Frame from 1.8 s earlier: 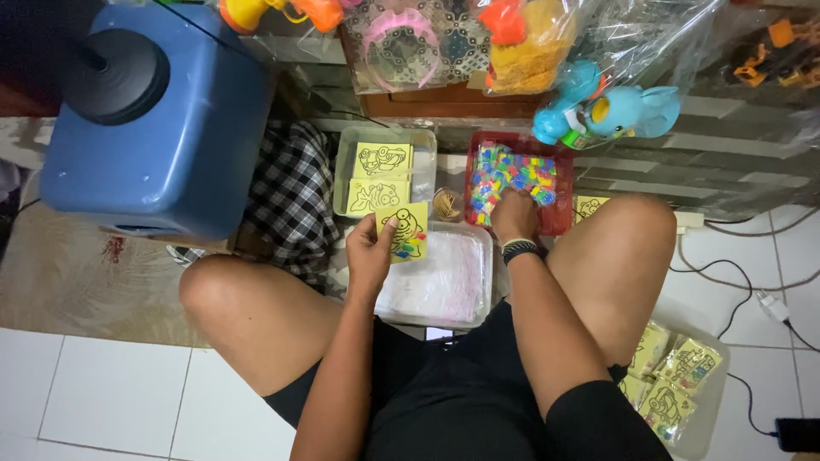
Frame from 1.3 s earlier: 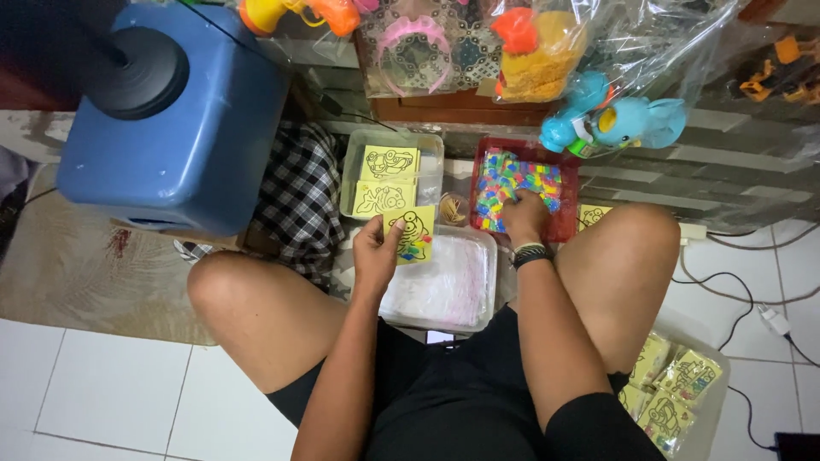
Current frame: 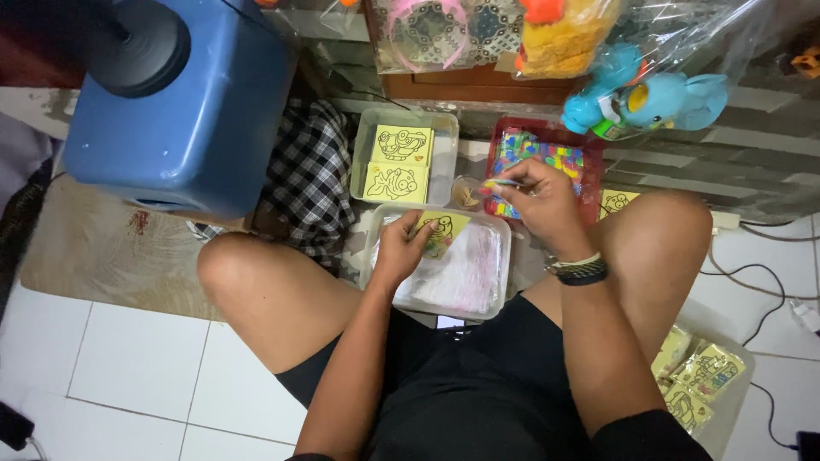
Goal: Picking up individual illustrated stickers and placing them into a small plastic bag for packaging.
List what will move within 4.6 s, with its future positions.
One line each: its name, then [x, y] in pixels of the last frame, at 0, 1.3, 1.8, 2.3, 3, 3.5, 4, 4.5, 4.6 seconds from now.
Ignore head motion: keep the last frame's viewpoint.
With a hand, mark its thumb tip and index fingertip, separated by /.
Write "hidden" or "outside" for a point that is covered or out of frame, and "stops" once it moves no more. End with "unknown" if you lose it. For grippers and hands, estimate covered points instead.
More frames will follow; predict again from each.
bunch of small colorful packets: [497, 186] [470, 213] [473, 213] [467, 217] [451, 231] [443, 231] [435, 220] [444, 233] [447, 237]
left hand: [434, 228]/[435, 220] [443, 234]/[445, 224] [444, 235]/[443, 224] [444, 234]/[443, 228] [441, 230]/[443, 226] [432, 219]/[435, 216] [418, 208]/[421, 205] [438, 225]/[440, 218] [441, 228]/[444, 220]
right hand: [495, 189]/[498, 177] [467, 226]/[469, 216] [470, 221]/[471, 215] [465, 225]/[463, 218] [461, 221]/[459, 214] [452, 217]/[449, 206] [482, 179]/[484, 166] [473, 219]/[468, 212] [469, 214]/[466, 208]

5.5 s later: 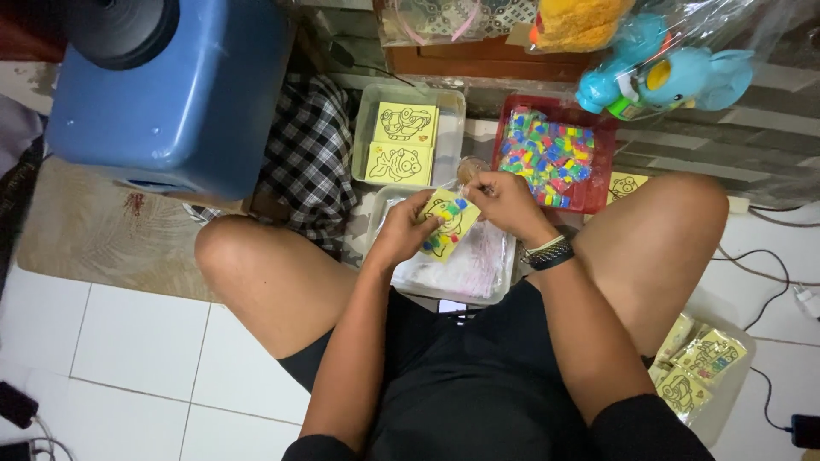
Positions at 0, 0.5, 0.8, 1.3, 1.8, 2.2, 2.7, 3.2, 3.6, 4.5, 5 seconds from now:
yellow illustrated sticker card in clear bag: [447, 223] [443, 225] [428, 213] [419, 196] [412, 189] stops
bunch of small colorful packets: [451, 219] [441, 227] [427, 229] [420, 212] stops
left hand: [437, 223]/[442, 198] [437, 226]/[440, 199] [425, 214]/[422, 187] [414, 195]/[405, 172] stops
right hand: [472, 195]/[467, 197] [467, 198]/[464, 191] [533, 148]/[532, 146] [537, 151]/[532, 145] [474, 167]/[485, 158] [479, 162]/[487, 165] [500, 155]/[500, 154] [484, 161]/[482, 154] [519, 177]/[543, 166] [536, 162]/[542, 153] [512, 160]/[512, 151]

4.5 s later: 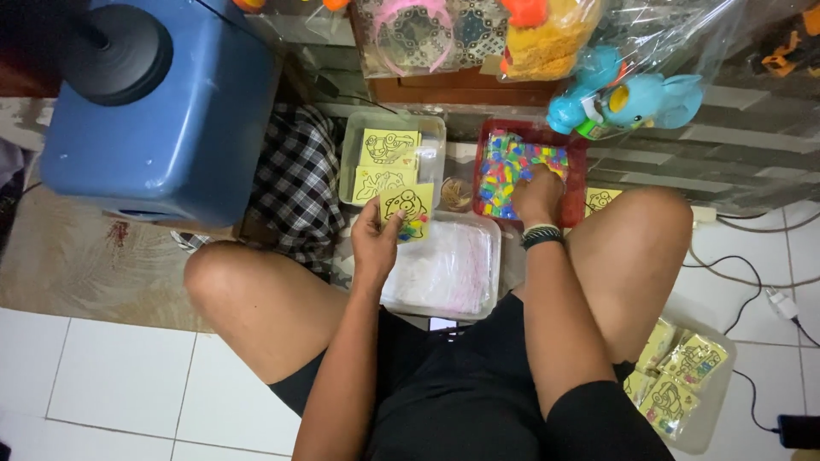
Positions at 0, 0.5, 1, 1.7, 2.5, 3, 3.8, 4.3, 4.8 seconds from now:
yellow illustrated sticker card in clear bag: [406, 211] [407, 207] [405, 210] [408, 208] [407, 211] [407, 211] [405, 212] [409, 209] [430, 226]
bunch of small colorful packets: [411, 229] [412, 225] [411, 227] [413, 225] [412, 228] [411, 228] [411, 230] [417, 226] [431, 245]
left hand: [401, 213]/[394, 192] [403, 210]/[395, 190] [401, 210]/[394, 189] [403, 211]/[394, 191] [401, 211]/[394, 190] [402, 213]/[394, 192] [401, 213]/[393, 192] [406, 210]/[393, 189] [426, 226]/[419, 200]
right hand: [522, 179]/[527, 170] [498, 178]/[498, 169] [500, 201]/[521, 186] [513, 180]/[516, 178] [462, 179]/[471, 175] [474, 176]/[470, 173] [526, 177]/[524, 181] [515, 186]/[519, 180] [445, 197]/[444, 186]

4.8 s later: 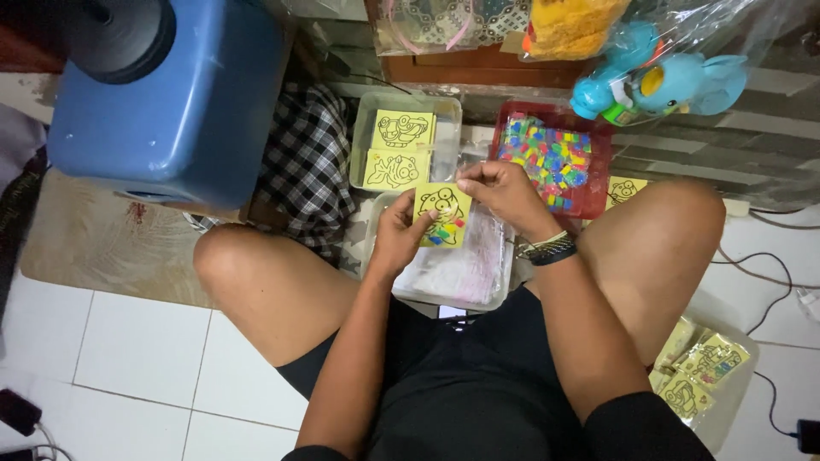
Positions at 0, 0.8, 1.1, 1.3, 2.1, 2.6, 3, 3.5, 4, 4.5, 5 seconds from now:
yellow illustrated sticker card in clear bag: [441, 214] [420, 197] [421, 202] [420, 200] [445, 212] [445, 214] [445, 214] [443, 220] [438, 214] [441, 212] [441, 224]
bunch of small colorful packets: [442, 233] [426, 216] [428, 221] [426, 218] [442, 227] [441, 231] stops
left hand: [437, 214]/[431, 187] [413, 201]/[398, 181] [415, 205]/[401, 183] [412, 202]/[401, 180] [432, 215]/[435, 192] [435, 218]/[435, 193] [434, 219]/[434, 193] [438, 217]/[434, 194] [435, 212]/[430, 190] [437, 214]/[432, 195] [427, 204]/[430, 196]
right hand: [457, 185]/[457, 172] [482, 174]/[485, 159] [485, 171]/[488, 168] [484, 166]/[480, 165] [487, 169]/[489, 164] [472, 163]/[463, 151] [468, 169]/[462, 159] [450, 193]/[446, 184] [455, 187]/[459, 170] [449, 189]/[448, 188] [442, 195]/[441, 192]

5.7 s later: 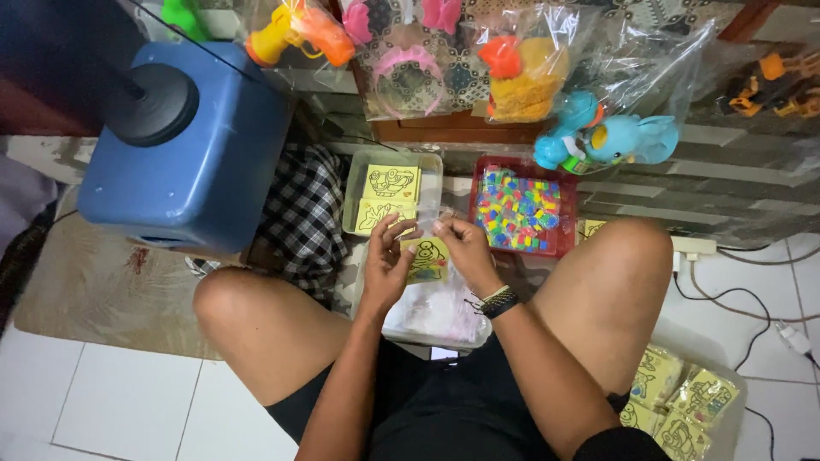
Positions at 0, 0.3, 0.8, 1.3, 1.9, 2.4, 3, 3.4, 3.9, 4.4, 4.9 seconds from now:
yellow illustrated sticker card in clear bag: [424, 259] [426, 261] [418, 257] [424, 254] [436, 252] [440, 237] outside [819, 452] [726, 400] [755, 412] hidden
bunch of small colorful packets: [428, 271] [428, 277] [421, 274] [430, 269] [442, 266] [451, 250] outside outside hidden hidden hidden
left hand: [414, 246]/[396, 212] [416, 247]/[418, 233] [410, 243]/[410, 223] [417, 245]/[414, 228] [411, 243]/[409, 243] [392, 237]/[394, 233] [406, 233]/[409, 228] [416, 241]/[417, 237] [390, 244]/[390, 242] [406, 260]/[408, 254] [414, 258]/[412, 246]
right hand: [438, 225]/[434, 233] [438, 221]/[436, 231] [434, 245]/[431, 215] [444, 237]/[439, 221] [449, 229]/[448, 225] [452, 223]/[453, 220] outside outside [743, 421]/[766, 415] [706, 364]/[726, 360] [608, 211]/[623, 180]

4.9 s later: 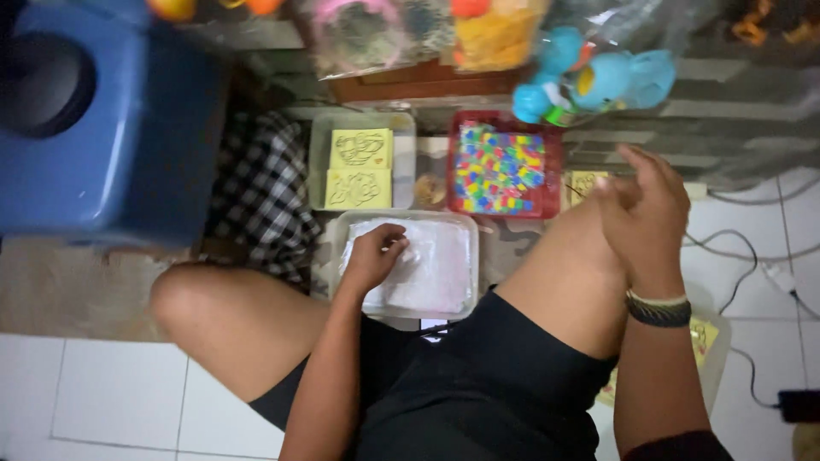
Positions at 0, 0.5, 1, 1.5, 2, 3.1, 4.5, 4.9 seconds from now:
left hand: [405, 245]/[402, 232] [398, 241]/[398, 229] [399, 242]/[399, 230] [400, 245]/[401, 233] [409, 259]/[405, 234] [401, 252]/[400, 239] [404, 257]/[410, 248] [389, 247]/[400, 246]
right hand: [600, 182]/[614, 148] [482, 160]/[478, 155] [477, 195]/[492, 180] [491, 178]/[488, 182] [493, 157]/[489, 158] [488, 169]/[486, 170] [429, 254]/[429, 236] [435, 240]/[434, 240]

